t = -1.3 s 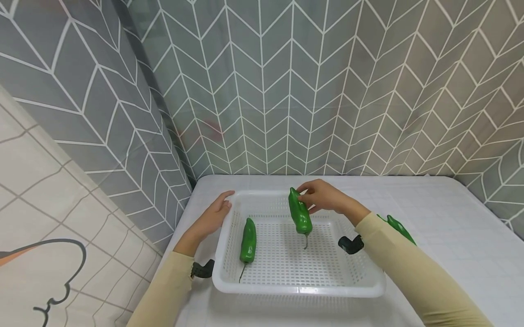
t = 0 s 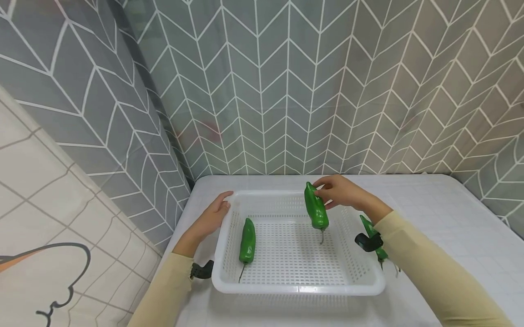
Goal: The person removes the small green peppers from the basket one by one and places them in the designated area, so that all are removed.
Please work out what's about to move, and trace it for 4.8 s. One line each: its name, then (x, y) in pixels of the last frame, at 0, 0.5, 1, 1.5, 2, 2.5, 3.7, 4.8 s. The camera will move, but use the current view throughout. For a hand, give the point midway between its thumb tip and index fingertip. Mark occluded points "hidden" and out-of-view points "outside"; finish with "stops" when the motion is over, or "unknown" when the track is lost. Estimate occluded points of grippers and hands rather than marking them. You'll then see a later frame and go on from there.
green pepper: (316, 207) (323, 207) (330, 206) (336, 206) (343, 208) (352, 209) (378, 211) (401, 216)
right hand: (312, 191) (320, 191) (327, 191) (334, 191) (342, 192) (352, 193) (375, 194) (399, 200)

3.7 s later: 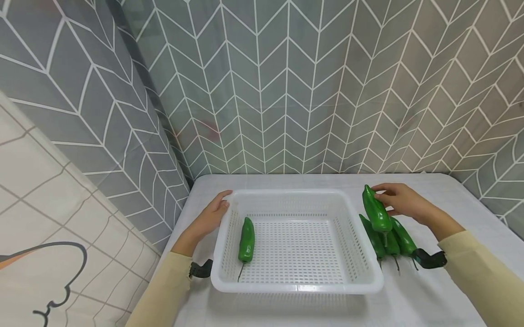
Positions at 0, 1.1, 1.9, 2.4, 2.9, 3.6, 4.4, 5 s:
green pepper: (377, 210) (400, 215) (411, 221) (413, 225) (414, 232) (415, 233) (417, 238) (417, 238)
right hand: (374, 193) (398, 199) (407, 206) (410, 210) (409, 217) (407, 218) (400, 206) (388, 200)

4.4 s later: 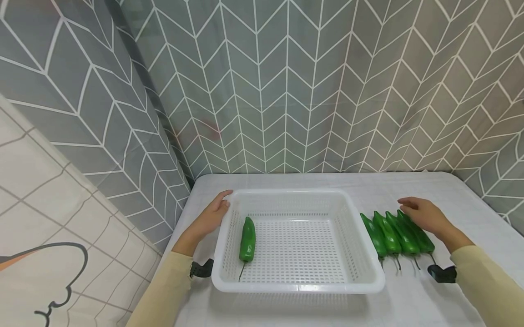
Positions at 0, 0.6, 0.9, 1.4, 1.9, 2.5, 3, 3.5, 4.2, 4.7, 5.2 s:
right hand: (402, 205) (390, 199) (382, 197) (373, 193) (366, 190) (354, 185) (340, 181) (334, 180) (320, 178) (308, 181) (294, 186)

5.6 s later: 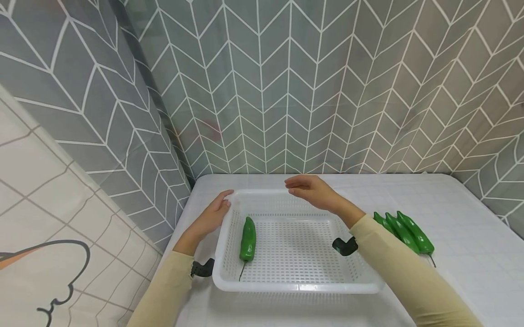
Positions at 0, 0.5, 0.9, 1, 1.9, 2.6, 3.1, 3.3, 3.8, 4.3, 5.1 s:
green pepper: (248, 240) (248, 240) (248, 240) (248, 240) (248, 240) (248, 240) (252, 241) (252, 241) (253, 242) (255, 240) (261, 231)
right hand: (286, 188) (277, 193) (271, 198) (270, 199) (257, 219) (250, 226) (245, 230) (246, 230) (246, 230) (247, 228) (255, 218)

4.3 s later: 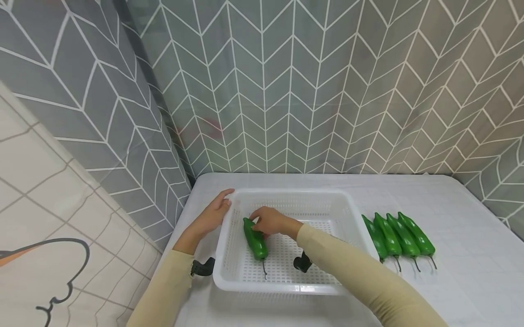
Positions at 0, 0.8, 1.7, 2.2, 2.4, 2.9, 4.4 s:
green pepper: (255, 240) (262, 231) (279, 215) (286, 212) (289, 211) (297, 209) (328, 201)
right hand: (248, 227) (256, 218) (273, 201) (281, 198) (284, 196) (292, 194) (324, 185)

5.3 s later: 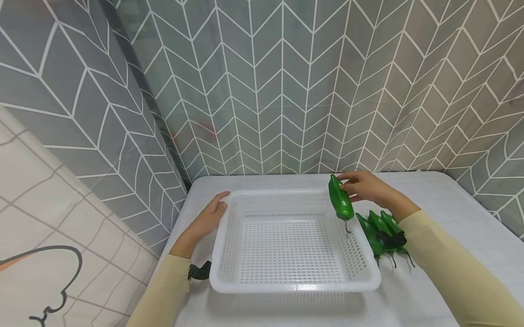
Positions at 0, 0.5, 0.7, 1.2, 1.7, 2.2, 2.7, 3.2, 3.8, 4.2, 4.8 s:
green pepper: (341, 198) (352, 198) (356, 198) (369, 200) (384, 201) (393, 204) (402, 209) (411, 213) (421, 218) (424, 223) (427, 227)
right hand: (339, 183) (351, 183) (356, 183) (369, 185) (384, 186) (392, 189) (401, 193) (408, 197) (417, 204) (422, 209) (424, 214)

